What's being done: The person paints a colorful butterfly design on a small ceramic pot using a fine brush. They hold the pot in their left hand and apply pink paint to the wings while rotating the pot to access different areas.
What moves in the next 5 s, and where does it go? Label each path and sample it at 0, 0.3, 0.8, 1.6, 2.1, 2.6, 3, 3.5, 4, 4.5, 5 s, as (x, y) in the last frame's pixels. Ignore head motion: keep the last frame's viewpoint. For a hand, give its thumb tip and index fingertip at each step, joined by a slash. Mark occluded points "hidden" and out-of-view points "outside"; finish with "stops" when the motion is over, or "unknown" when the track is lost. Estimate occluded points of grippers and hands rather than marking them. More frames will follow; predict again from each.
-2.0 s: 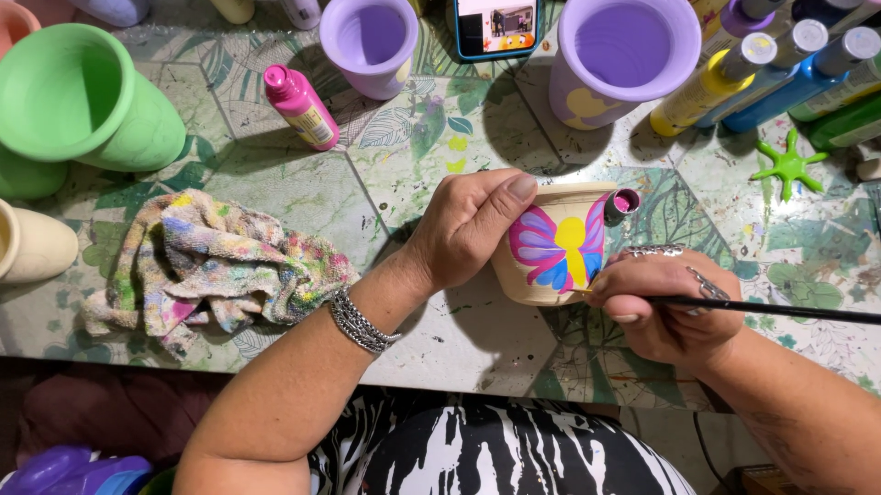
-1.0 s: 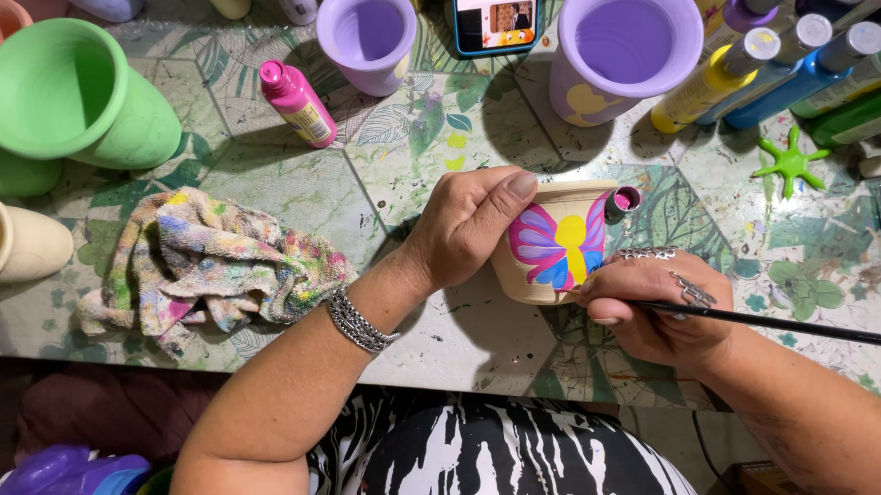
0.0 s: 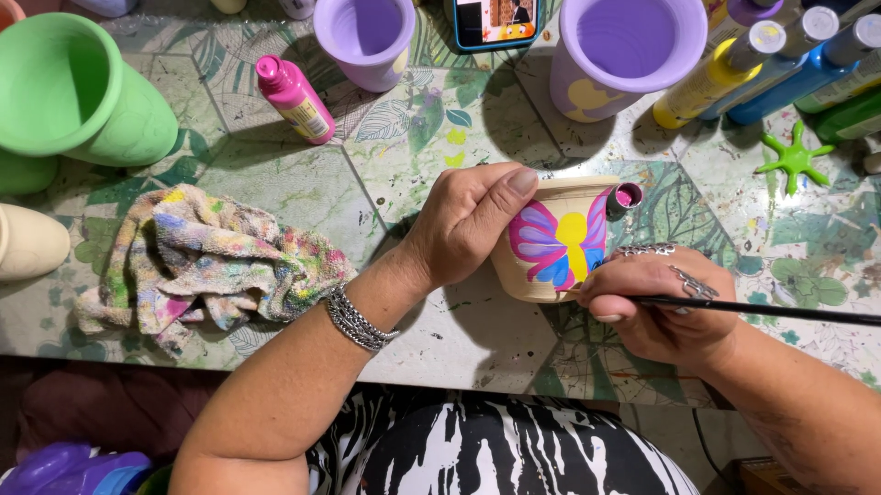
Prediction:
fine black-handled paintbrush: (736, 307) (735, 297) (734, 295) (731, 295) (731, 296) (729, 304) (729, 319) (730, 294) (826, 240) (807, 320) (781, 328)
left hand: (529, 175)/(497, 219) (531, 176)/(496, 221) (529, 175)/(494, 220) (531, 176)/(496, 221) (529, 177)/(497, 221) (529, 177)/(497, 221) (530, 176)/(495, 221) (528, 177)/(494, 222) (533, 190)/(490, 236) (532, 196)/(489, 238) (526, 190)/(510, 242)
right hand: (601, 300)/(614, 293) (613, 293)/(605, 285) (606, 294)/(608, 279) (614, 294)/(607, 290) (614, 293)/(608, 281) (606, 298)/(597, 282) (601, 311)/(593, 288) (639, 287)/(622, 272) (758, 237)/(724, 229) (710, 303)/(679, 289) (622, 310)/(602, 287)

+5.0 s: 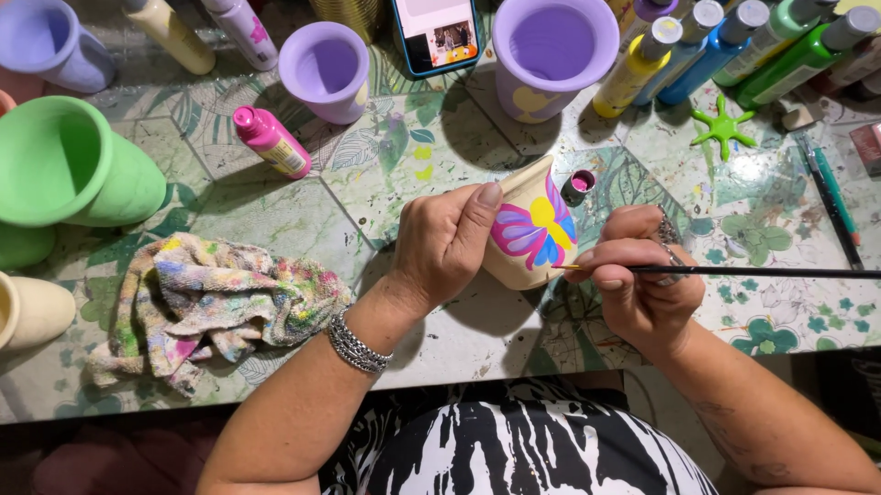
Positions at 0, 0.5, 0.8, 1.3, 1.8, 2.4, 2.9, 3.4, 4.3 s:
fine black-handled paintbrush: (723, 271) (717, 274) (714, 264) (709, 264) (706, 263) (706, 263) (702, 278) (697, 282) (701, 270)
left hand: (484, 187)/(481, 236) (482, 183)/(476, 237) (484, 185)/(477, 239) (483, 185)/(479, 237) (483, 184)/(479, 237) (489, 194)/(460, 236) stops
right hand: (589, 280)/(571, 264) (607, 280)/(588, 263) (606, 268)/(589, 259) (598, 272)/(583, 262) (598, 273)/(585, 264) (602, 269)/(601, 273) (594, 276)/(585, 268) (603, 278)/(590, 268) (604, 267)/(596, 267)

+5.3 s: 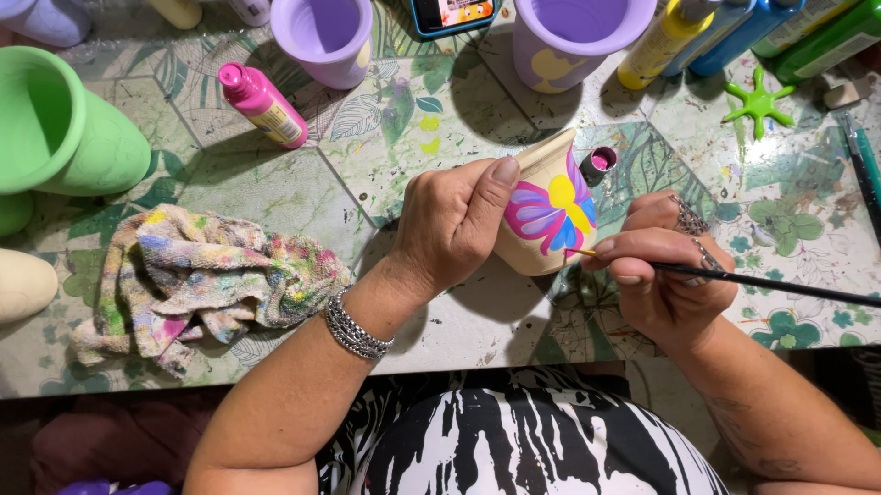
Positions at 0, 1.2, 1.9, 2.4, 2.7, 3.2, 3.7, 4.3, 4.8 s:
cream ceramic pot with butterfly design: (544, 208) (544, 209) (533, 221) (530, 216) (531, 214) (545, 215) (536, 230) stops
fine black-handled paintbrush: (730, 276) (755, 264) (791, 115) (735, 127) (720, 130) (876, 155) (842, 276) (798, 280) (811, 290)
left hand: (506, 168)/(470, 213) (508, 168)/(474, 216) (492, 160)/(455, 202) (488, 160)/(513, 178) (484, 156)/(513, 176) (510, 244)/(508, 267) (507, 288)/(493, 308) stops
right hand: (621, 266)/(606, 251) (704, 263)/(677, 250) (709, 109)/(675, 139) (619, 145)/(617, 150) (613, 146)/(614, 150) (749, 141)/(723, 157) (691, 261)/(658, 255) (650, 267)/(628, 260) (658, 274)/(631, 261)

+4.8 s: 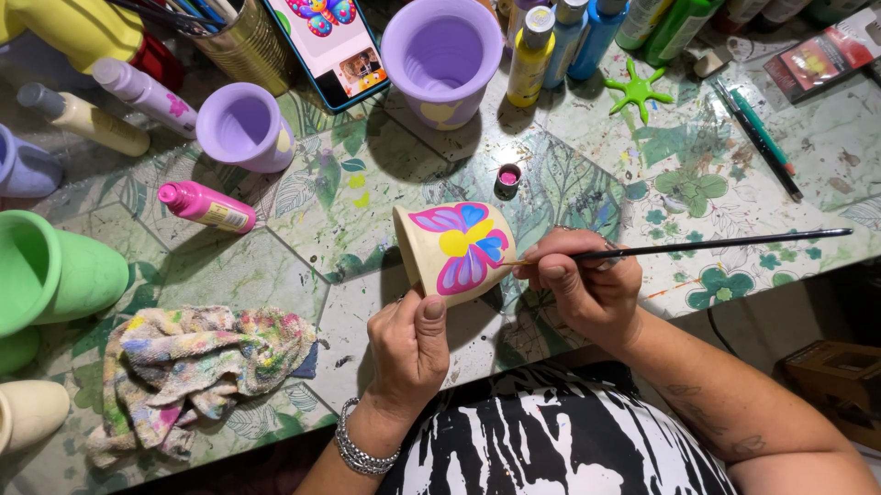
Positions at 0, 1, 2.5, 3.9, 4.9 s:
right hand: (551, 264)/(534, 257) (551, 241)/(537, 238) (551, 259)/(535, 254) (554, 244)/(539, 238) (545, 262)/(538, 260)

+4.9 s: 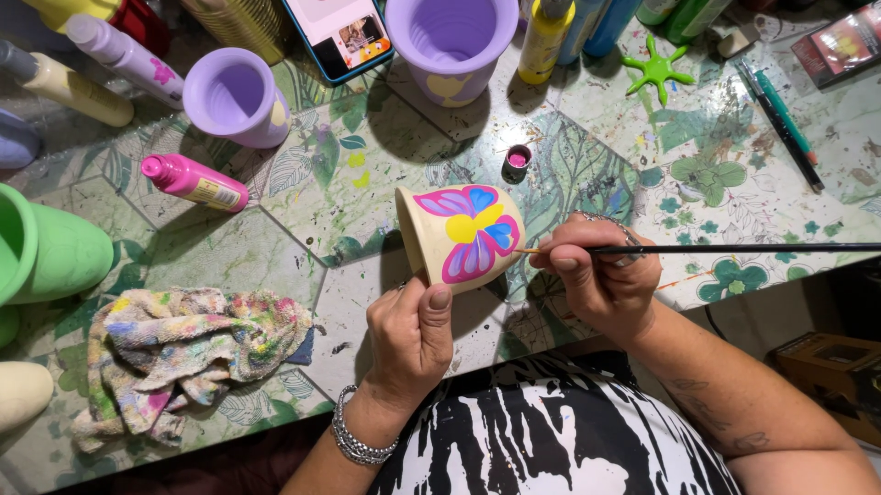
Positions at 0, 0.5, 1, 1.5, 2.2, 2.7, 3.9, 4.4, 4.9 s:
fine black-handled paintbrush: (702, 249) (702, 248) (700, 245) (713, 225) (647, 221) (647, 224) (695, 201) (713, 183) (710, 84)
left hand: (435, 292)/(440, 315) (437, 291)/(440, 315) (437, 291)/(441, 314) (404, 254)/(429, 237) (413, 190)/(438, 204) (412, 191)/(442, 199) (402, 204)/(437, 193) (396, 203)/(435, 197) (450, 176)/(456, 183)
right hand: (558, 251)/(549, 249) (562, 244)/(551, 241) (570, 239)/(557, 234) (630, 233)/(599, 222) (544, 254)/(535, 246) (530, 257)/(523, 251) (672, 206)/(643, 210) (682, 182)/(652, 183) (602, 106)/(590, 129)

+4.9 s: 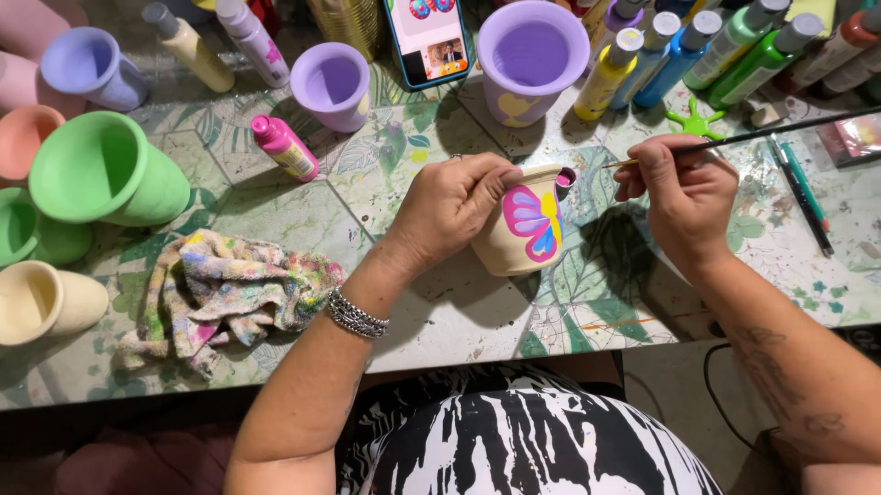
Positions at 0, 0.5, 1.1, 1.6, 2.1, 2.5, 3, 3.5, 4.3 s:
fine black-handled paintbrush: (743, 138) (694, 250) (681, 253) (678, 258) (676, 260) (680, 254) (678, 252) (682, 246) (679, 241)
right hand: (648, 142)/(633, 161) (575, 254)/(563, 246) (562, 257)/(553, 249) (572, 257)/(560, 250) (572, 257)/(557, 249) (574, 257)/(563, 253) (572, 259)/(560, 255) (578, 249)/(569, 249) (578, 247)/(569, 248)

